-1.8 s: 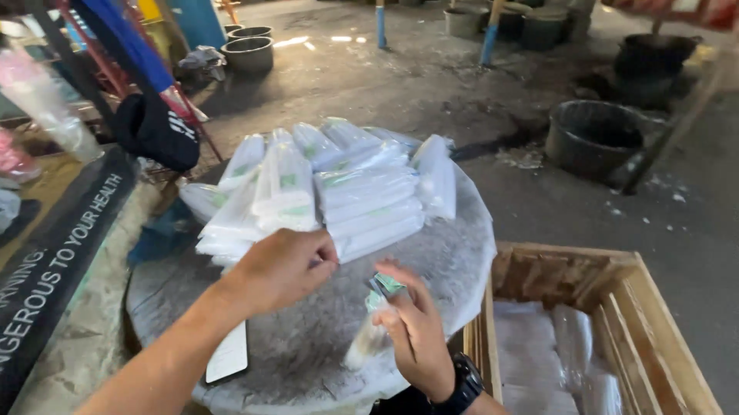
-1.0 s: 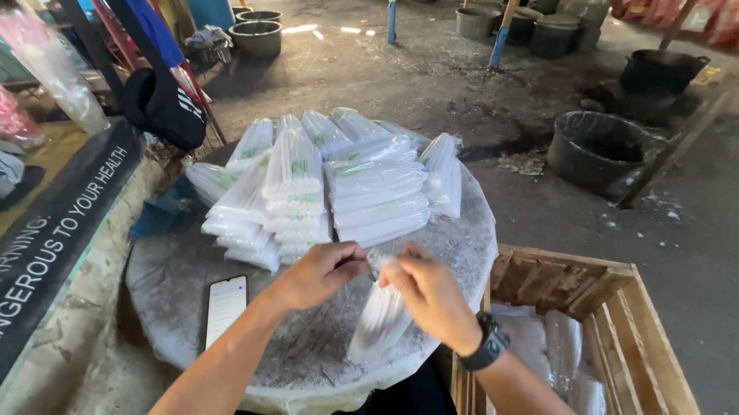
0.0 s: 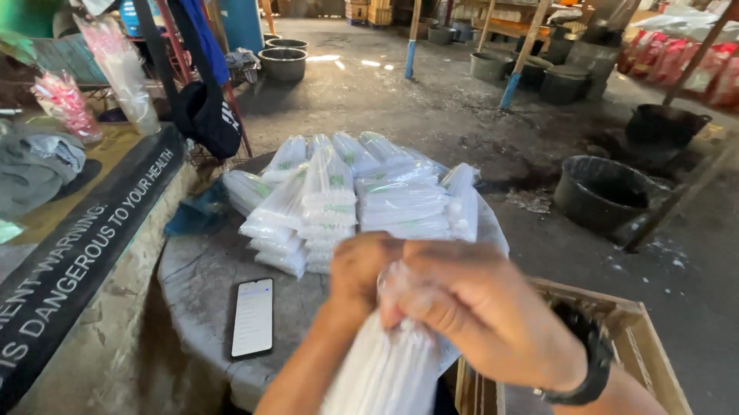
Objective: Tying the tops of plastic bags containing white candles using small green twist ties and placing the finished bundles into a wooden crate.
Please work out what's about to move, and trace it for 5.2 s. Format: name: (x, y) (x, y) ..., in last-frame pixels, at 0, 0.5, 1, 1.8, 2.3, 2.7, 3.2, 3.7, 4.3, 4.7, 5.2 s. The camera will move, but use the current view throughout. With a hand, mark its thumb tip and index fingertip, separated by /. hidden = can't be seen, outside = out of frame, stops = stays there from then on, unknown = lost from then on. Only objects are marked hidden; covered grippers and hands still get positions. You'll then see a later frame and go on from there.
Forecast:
clear bag of white candles: (383, 363) (416, 282) (400, 313) (423, 327) (407, 296) (411, 310) (403, 311) (406, 316) (398, 311) stops
thin blue-green tie: hidden hidden hidden (435, 306) (441, 336) (420, 303) (395, 263) (398, 256) (399, 251) (401, 254) (404, 258)
left hand: (409, 271)/(406, 264) (393, 282)/(403, 293) (376, 273)/(383, 288) (429, 306)/(415, 305) (429, 326)/(413, 328) (399, 286)/(405, 304) (392, 273)/(391, 262) (406, 280)/(409, 279) (394, 251)/(389, 253) (400, 253)/(398, 253) (396, 252)/(401, 265)
right hand: (405, 299)/(388, 326) (425, 236)/(414, 252) (407, 260)/(398, 274) (403, 270)/(421, 288) (411, 258)/(410, 238) (406, 281)/(399, 277) (408, 267)/(398, 266) (410, 261)/(395, 261) (407, 258)/(398, 261) (415, 256)/(406, 263) (415, 258)/(407, 261)

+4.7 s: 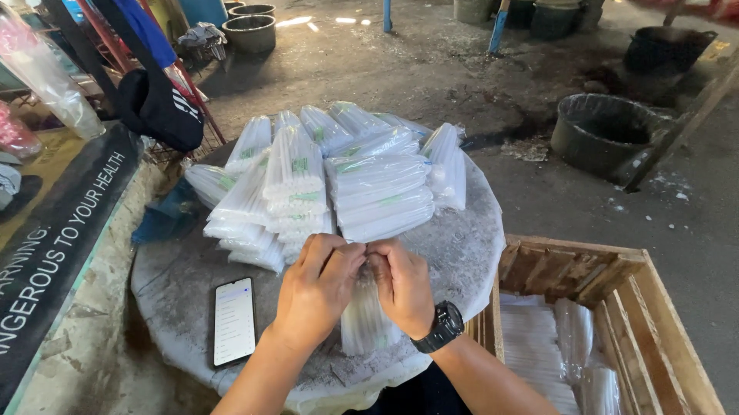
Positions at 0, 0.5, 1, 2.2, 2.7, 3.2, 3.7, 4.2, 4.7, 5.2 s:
clear bag of white candles: (366, 316) (367, 316) (363, 318) (360, 320) (358, 319) (361, 321) (361, 315) (357, 323) (342, 329) (350, 308)
thin blue-green tie: (361, 253) (365, 256) (361, 257) (362, 255) (360, 253) (370, 269) (373, 281) (383, 321) (365, 351) (382, 266)
left hand: (359, 252)/(356, 253) (356, 250)/(364, 264) (358, 239)/(362, 256) (357, 237)/(364, 255) (352, 238)/(359, 256) (339, 270)/(337, 271) (330, 269)/(318, 274) (350, 289)/(350, 289) (347, 289)/(352, 288) (306, 277)/(318, 283)
right hand: (376, 253)/(368, 261) (376, 256)/(369, 259) (360, 264)/(371, 257) (367, 258)/(375, 260) (369, 255)/(373, 257) (425, 272)/(427, 279) (426, 311)/(412, 311) (387, 284)/(360, 303) (353, 321)/(347, 321) (376, 253)/(368, 263)

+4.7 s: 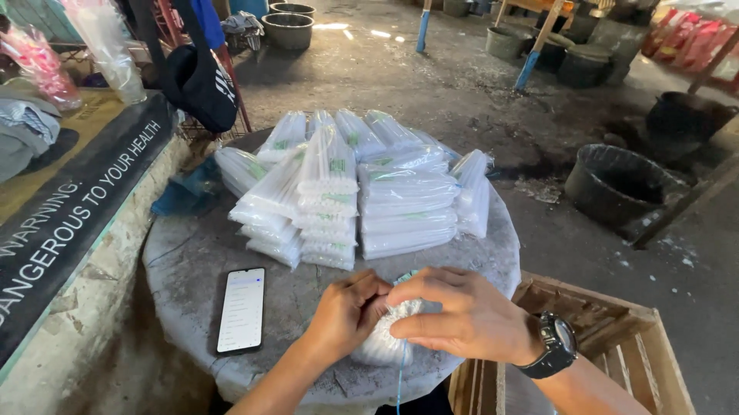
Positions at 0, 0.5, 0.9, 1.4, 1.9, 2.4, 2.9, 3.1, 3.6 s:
clear bag of white candles: (385, 337) (391, 317) (398, 325) (398, 325) (400, 331) (400, 321) stops
thin blue-green tie: (402, 363) (430, 280) (415, 264) (417, 266) (405, 225) (415, 246) stops
left hand: (392, 297)/(395, 297) (339, 277)/(348, 286) (406, 253)/(405, 258) (402, 243)/(400, 249) (435, 259)/(418, 262) (406, 247)/(403, 236) (414, 248)/(414, 246) (411, 249)/(412, 256) (410, 248)/(407, 261)
right hand: (400, 331)/(398, 330) (426, 266)/(415, 275) (422, 268)/(411, 273) (425, 267)/(416, 277) (417, 253)/(422, 253) (428, 254)/(422, 258) (431, 250)/(426, 255) (435, 250)/(429, 255) (430, 261)/(429, 259)

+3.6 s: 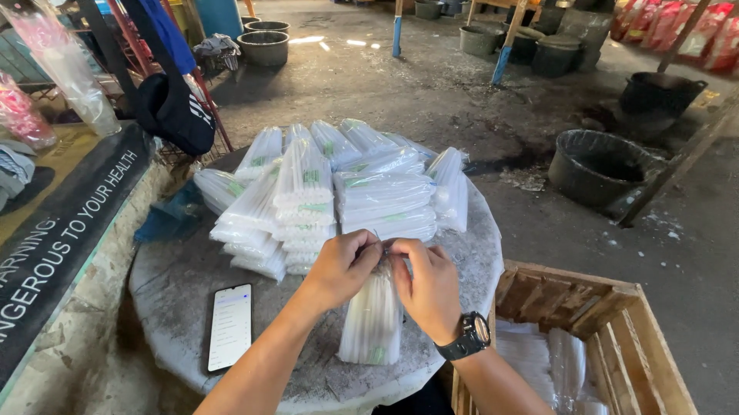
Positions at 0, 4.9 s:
right hand: (396, 258)/(394, 257) (597, 396)/(597, 402)

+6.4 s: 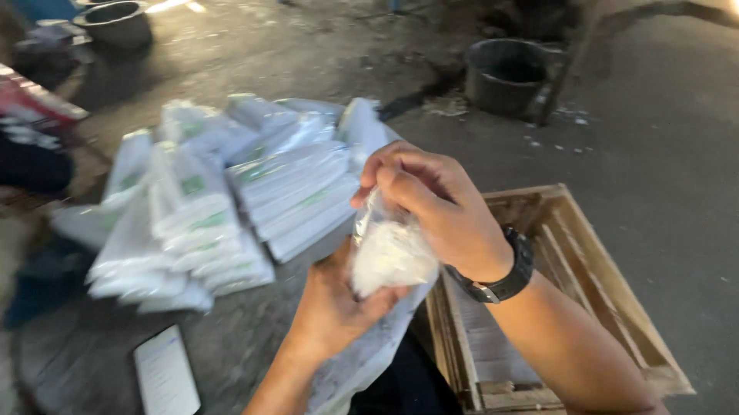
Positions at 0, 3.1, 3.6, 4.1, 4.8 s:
clear bag of white candles: (390, 251) (453, 313) (352, 295) (327, 318) (331, 337)
small green paper label: hidden (335, 273) (264, 236) (311, 262) (322, 292)
left hand: (399, 289)/(376, 235) (330, 269)/(324, 273) (251, 237)/(252, 238) (286, 263)/(305, 252) (337, 305)/(299, 310)
right hand: (387, 169)/(389, 205) (438, 326)/(460, 299) (341, 298)/(372, 307) (307, 315)/(330, 311) (312, 323)/(306, 316)

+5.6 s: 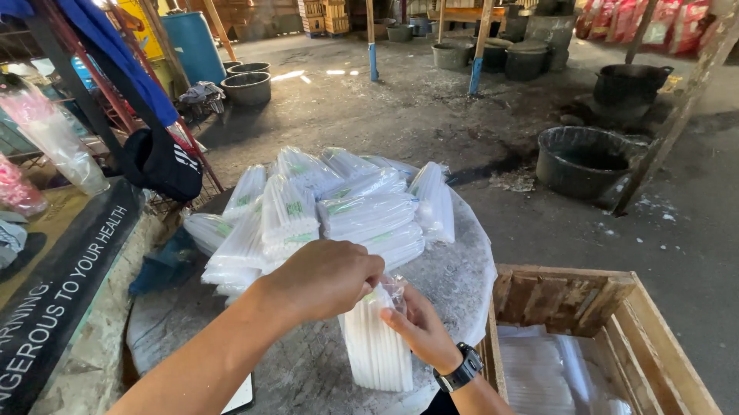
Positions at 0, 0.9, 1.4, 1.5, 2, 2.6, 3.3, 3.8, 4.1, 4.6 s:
clear bag of white candles: (376, 340) (378, 335) (374, 339) (377, 342) (374, 350) (373, 345) (372, 354) (363, 350) (373, 355) (356, 348)
small green paper label: (368, 296) (372, 366) (372, 375) (373, 379) (376, 385) (370, 378) (364, 384) (362, 383) (370, 380) (352, 378)
left hand: (362, 282)/(362, 291) (367, 294)/(381, 255) (352, 280)/(350, 290) (365, 286)/(357, 295) (387, 258)/(394, 251) (357, 314)/(357, 286) (404, 319)/(386, 296) (389, 312)/(369, 306) (412, 295)/(387, 298) (347, 350)/(337, 299)
right hand: (385, 306)/(373, 271) (398, 296)/(386, 273) (380, 323)/(376, 278) (379, 326)/(376, 278) (377, 300)/(363, 302) (377, 300)/(374, 298) (346, 305)/(359, 295) (401, 291)/(380, 249) (362, 345)/(373, 324) (344, 341)/(331, 326)

